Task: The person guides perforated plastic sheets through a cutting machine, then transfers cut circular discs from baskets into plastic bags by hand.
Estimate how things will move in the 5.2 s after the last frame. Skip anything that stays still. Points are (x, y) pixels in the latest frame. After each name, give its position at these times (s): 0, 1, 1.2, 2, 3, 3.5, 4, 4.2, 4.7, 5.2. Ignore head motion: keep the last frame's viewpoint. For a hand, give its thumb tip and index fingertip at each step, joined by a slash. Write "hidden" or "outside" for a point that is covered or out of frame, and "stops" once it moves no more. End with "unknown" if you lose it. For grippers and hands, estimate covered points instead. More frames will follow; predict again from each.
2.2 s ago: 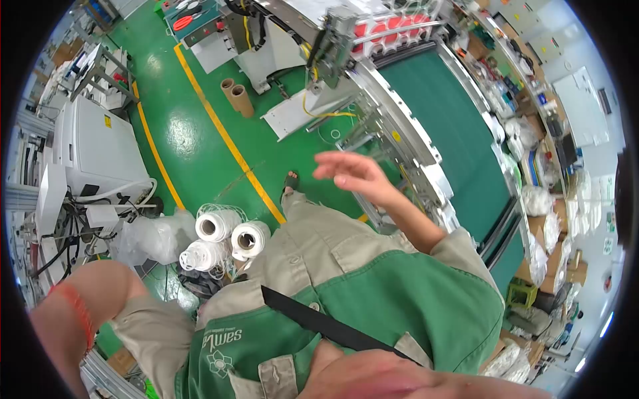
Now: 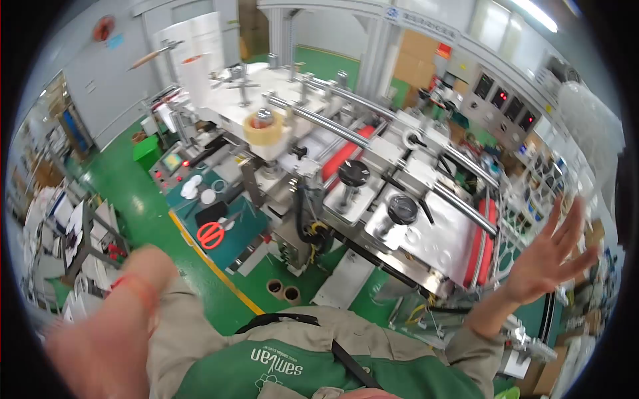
perforated white plastic sheet: (529, 214) (529, 214) (529, 214) (545, 220) (539, 221) (545, 212) (542, 214) (545, 211) (544, 217) (544, 206)

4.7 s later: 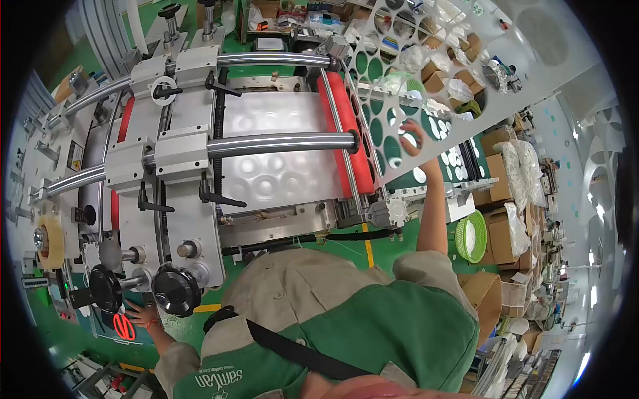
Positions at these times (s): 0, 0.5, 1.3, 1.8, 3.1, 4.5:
perforated white plastic sheet: (427, 85) (430, 83) (440, 87) (429, 84) (446, 61) (432, 65)
right hand: (402, 142)/(406, 131) (435, 105)/(448, 96) (414, 128)/(415, 117) (408, 141)/(411, 117) (481, 8)/outside (416, 66)/(395, 71)

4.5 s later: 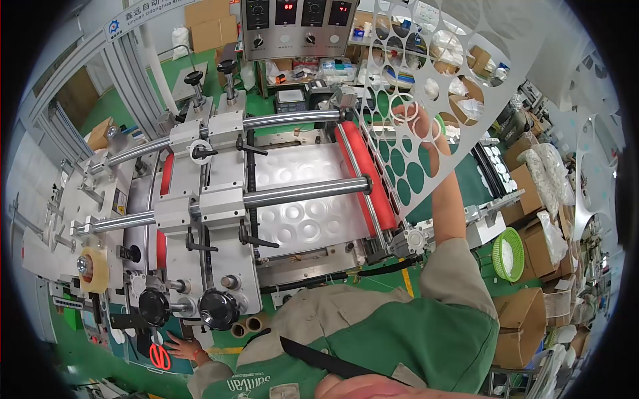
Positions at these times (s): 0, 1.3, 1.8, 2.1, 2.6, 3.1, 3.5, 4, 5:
perforated white plastic sheet: (424, 100) (426, 113) (423, 118) (422, 117) (431, 107) (424, 124) (424, 122) (424, 123) (426, 112)
thin white plastic ring: (403, 107) (479, 191) (479, 191) (479, 191) hidden hidden hidden hidden hidden
left hand: (188, 339)/(165, 332) (187, 336)/(166, 331) (188, 341)/(167, 332) (188, 356)/(173, 336) (186, 353)/(172, 337) (182, 336)/(162, 325) (183, 335)/(162, 326) (191, 334)/(163, 326) (192, 340)/(164, 328)
right hand: (413, 103)/(396, 112) (440, 134)/(437, 134) (436, 146)/(439, 146) (409, 184)/(410, 177) (429, 181)/(427, 176) (448, 164)/(444, 161) (432, 164)/(427, 162) (410, 166)/(399, 166) (408, 162)/(409, 159)

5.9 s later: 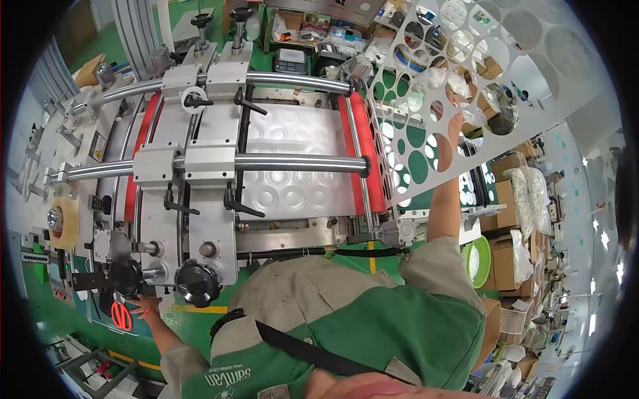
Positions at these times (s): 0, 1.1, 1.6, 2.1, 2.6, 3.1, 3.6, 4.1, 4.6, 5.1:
perforated white plastic sheet: (444, 100) (462, 102) (462, 105) (456, 104) (450, 108) (442, 107) stops
left hand: (160, 300)/(134, 289) (151, 300)/(133, 285) (150, 300)/(133, 285) (152, 299)/(133, 285) (152, 298)/(133, 284) (152, 297)/(133, 284) (153, 296)/(133, 284) (152, 297)/(134, 284) (152, 317)/(139, 292) (152, 316)/(139, 292)
right hand: (440, 95)/(435, 93) (493, 68)/(504, 48) (495, 47)/(498, 32) (492, 87)/(476, 92) (477, 121)/(476, 120) (418, 155)/(417, 135) (413, 166)/(417, 169) (397, 165)/(388, 167) (404, 178)/(408, 172) (387, 184)/(390, 180)

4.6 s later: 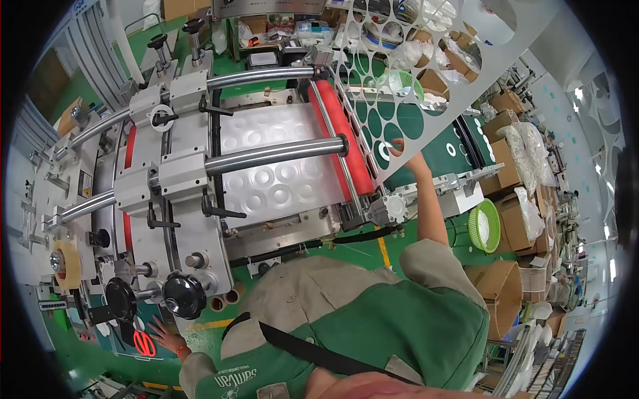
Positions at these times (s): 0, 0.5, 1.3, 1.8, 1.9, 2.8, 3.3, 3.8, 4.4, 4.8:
left hand: (170, 339)/(153, 317) (170, 338)/(152, 317) (176, 339)/(152, 317) (169, 341)/(153, 317) (170, 341)/(153, 317) (170, 337)/(150, 316) (164, 323)/(146, 311) (168, 321)/(148, 311) (169, 322)/(148, 311) (171, 328)/(150, 312)
right hand: (389, 153)/(392, 146) (371, 162)/(375, 158) (357, 121)/(353, 107) (385, 108)/(383, 102) (391, 108)/(389, 98) (392, 154)/(393, 147) (393, 136)/(394, 132) (358, 91)/(354, 92) (365, 82)/(360, 86) (380, 99)/(384, 99)

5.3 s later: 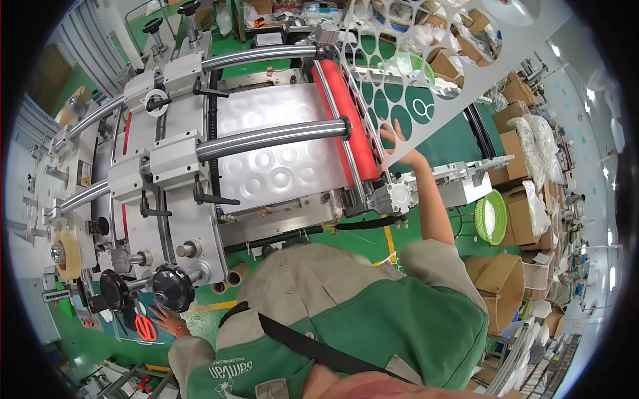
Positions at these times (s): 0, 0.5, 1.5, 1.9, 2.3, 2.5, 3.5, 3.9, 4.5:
perforated white plastic sheet: (414, 70) (413, 73) (414, 66) (414, 66) (419, 57) (423, 47) (420, 44) (432, 43) (426, 47)
left hand: (172, 321)/(154, 301) (169, 317)/(158, 306) (169, 301)/(151, 291) (165, 303)/(145, 295) (166, 305)/(146, 296) stops
right hand: (384, 153)/(376, 132) (399, 133)/(404, 125) (412, 164)/(424, 147) (433, 144)/(431, 131) (375, 77)/(364, 51) (382, 54)/(382, 51) (467, 47)/(451, 54) (395, 86)/(392, 83) outside

